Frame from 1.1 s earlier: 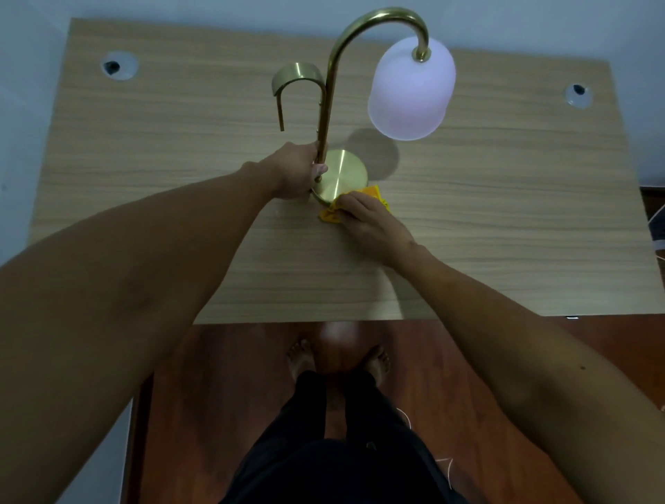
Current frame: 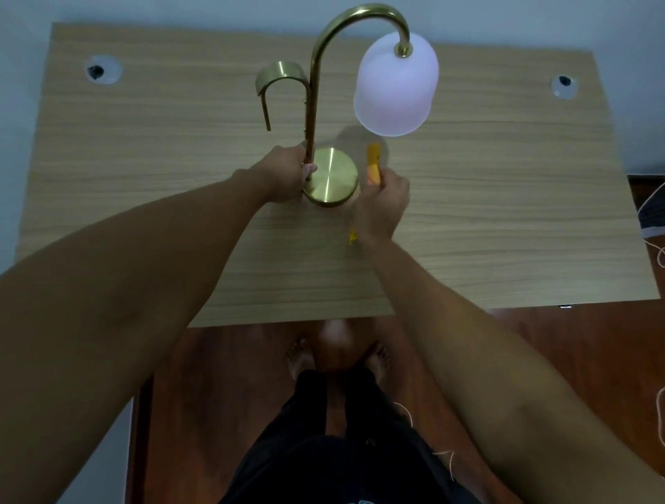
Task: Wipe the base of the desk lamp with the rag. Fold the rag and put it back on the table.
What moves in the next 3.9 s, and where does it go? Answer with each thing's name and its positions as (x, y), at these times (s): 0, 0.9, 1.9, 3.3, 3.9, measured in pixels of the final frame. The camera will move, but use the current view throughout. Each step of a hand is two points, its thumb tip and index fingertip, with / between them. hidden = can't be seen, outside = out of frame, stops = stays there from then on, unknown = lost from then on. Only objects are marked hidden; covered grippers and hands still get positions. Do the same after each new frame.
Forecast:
yellow rag with pink patch: (371, 182) (362, 214) (423, 224) (535, 206) (518, 241)
left hand: (314, 164)/(308, 157) (315, 161)/(312, 158) (416, 197)/(408, 200) (522, 188)/(507, 181) (508, 228)/(482, 218)
right hand: (372, 183)/(369, 177) (369, 211)/(366, 209) (429, 214)/(421, 198) (572, 187)/(567, 187) (557, 230)/(555, 218)

